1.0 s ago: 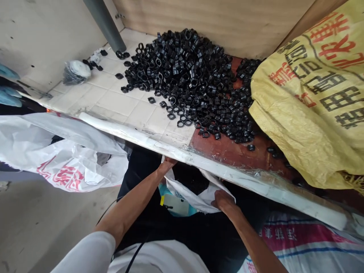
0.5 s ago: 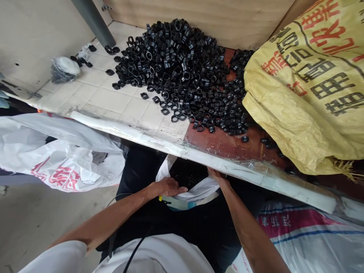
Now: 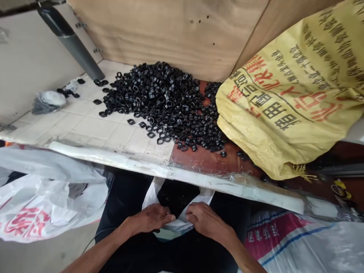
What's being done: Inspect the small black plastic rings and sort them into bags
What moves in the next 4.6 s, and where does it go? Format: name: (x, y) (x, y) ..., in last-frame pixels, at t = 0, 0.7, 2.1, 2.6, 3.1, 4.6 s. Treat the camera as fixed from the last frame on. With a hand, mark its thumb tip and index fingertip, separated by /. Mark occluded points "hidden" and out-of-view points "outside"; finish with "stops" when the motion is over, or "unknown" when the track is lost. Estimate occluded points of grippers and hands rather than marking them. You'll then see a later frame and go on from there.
small black plastic ring: hidden (207, 161) (183, 149) (182, 150) (181, 152) hidden
left hand: (174, 217)/(168, 224) (183, 153)/(187, 146) (183, 153)/(184, 146) (179, 153)/(182, 143) (182, 155)/(182, 148) (182, 161)/(187, 156)
right hand: (190, 216)/(190, 223) (205, 161)/(204, 160) (186, 151)/(186, 147) unknown

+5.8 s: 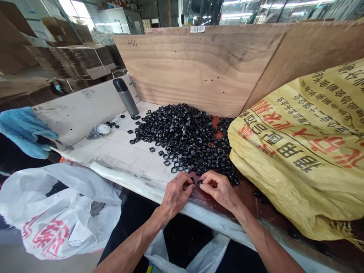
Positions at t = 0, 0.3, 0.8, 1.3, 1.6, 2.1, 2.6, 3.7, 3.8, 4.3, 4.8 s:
left hand: (191, 185)/(193, 184) (194, 190)/(194, 179) (195, 190)/(194, 184) (194, 190)/(196, 184) (194, 190)/(196, 183) (192, 186)/(194, 181) (192, 187)/(195, 182) (193, 188)/(195, 183) (193, 187)/(195, 183) (198, 213)/(198, 211) (193, 179)/(198, 178)
right hand: (203, 185)/(205, 187) (200, 185)/(198, 182) (198, 186)/(198, 185) (200, 185)/(198, 182) (202, 183)/(200, 187) (198, 188)/(201, 192) (199, 186)/(198, 187) (198, 185)/(200, 190) (198, 185)/(199, 188) (211, 183)/(212, 178) (208, 182)/(205, 180)

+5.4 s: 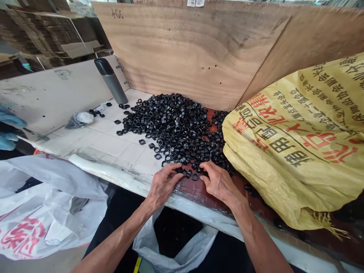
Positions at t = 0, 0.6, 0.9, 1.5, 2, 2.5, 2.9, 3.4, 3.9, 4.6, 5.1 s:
small black plastic ring: (180, 170) (184, 175) (185, 175) (187, 178) (187, 179) (186, 177) (187, 177) (189, 199) (200, 190) hidden hidden
small black plastic ring: (201, 170) (194, 176) (192, 178) (190, 177) (189, 178) (189, 177) (189, 177) hidden hidden hidden hidden
small black plastic ring: hidden hidden hidden hidden hidden hidden hidden hidden (186, 179) (186, 203) (185, 184)
small black plastic ring: hidden hidden hidden hidden hidden hidden hidden hidden (217, 185) (194, 203) (194, 183)
left hand: (183, 174)/(182, 166) (184, 180)/(182, 174) (184, 179)/(182, 175) (187, 182)/(188, 176) (187, 184)/(189, 177) (185, 182)/(187, 175) (185, 181)/(187, 175) (186, 198)/(187, 194) (187, 182)/(190, 175) (186, 206)/(191, 200) (186, 191)/(187, 181)
right hand: (205, 175)/(200, 170) (194, 180)/(192, 174) (192, 182)/(188, 175) (192, 180)/(192, 173) (192, 181)/(191, 183) (191, 182)/(191, 186) (190, 183)/(191, 181) (201, 177)/(207, 181) (220, 188)/(216, 183) (200, 202)/(195, 204) (196, 188)/(192, 183)

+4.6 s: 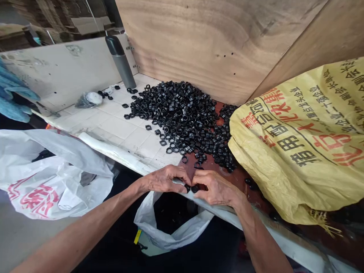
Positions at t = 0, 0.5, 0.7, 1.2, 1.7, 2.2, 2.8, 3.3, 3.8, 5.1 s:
small black plastic ring: (187, 187) (188, 170) (189, 169) (189, 165) (189, 166) (186, 162) (189, 164) stops
small black plastic ring: (195, 188) (196, 170) (197, 168) (195, 164) (192, 166) stops
left hand: (187, 190)/(192, 185) (189, 176)/(190, 167) (189, 173)/(191, 165) (189, 171)/(189, 163) (188, 172)/(190, 164) (186, 167)/(184, 163) (188, 171)/(188, 162) stops
right hand: (200, 189)/(196, 189) (198, 175)/(194, 170) (195, 172)/(197, 167) (197, 167)/(194, 162) (195, 168)/(193, 166) (195, 168)/(195, 165) (195, 166)/(195, 165) (193, 168)/(193, 162) (194, 170)/(196, 178) (195, 168)/(193, 163)

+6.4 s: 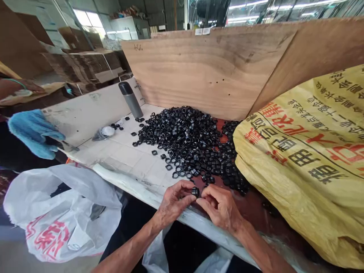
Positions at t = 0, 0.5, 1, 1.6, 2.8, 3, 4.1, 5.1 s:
small black plastic ring: (195, 193) (197, 201) hidden hidden hidden hidden hidden hidden
small black plastic ring: (197, 193) (199, 201) hidden hidden hidden hidden hidden hidden
left hand: (195, 197)/(194, 189) (196, 207)/(197, 199) (198, 223)/(188, 224) (202, 216)/(197, 214) (200, 198)/(203, 192) (199, 196)/(203, 189) (202, 194)/(201, 187) (203, 197)/(202, 192)
right hand: (200, 198)/(203, 200) (199, 201)/(204, 202) (262, 240)/(286, 231) (218, 183)/(237, 167) (209, 191)/(206, 189) (209, 189)/(207, 186) (203, 190)/(203, 190) (206, 193)/(203, 188)

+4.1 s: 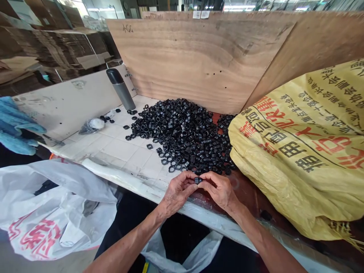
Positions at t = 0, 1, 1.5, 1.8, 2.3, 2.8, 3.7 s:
small black plastic ring: hidden hidden hidden hidden hidden (204, 175) (198, 181)

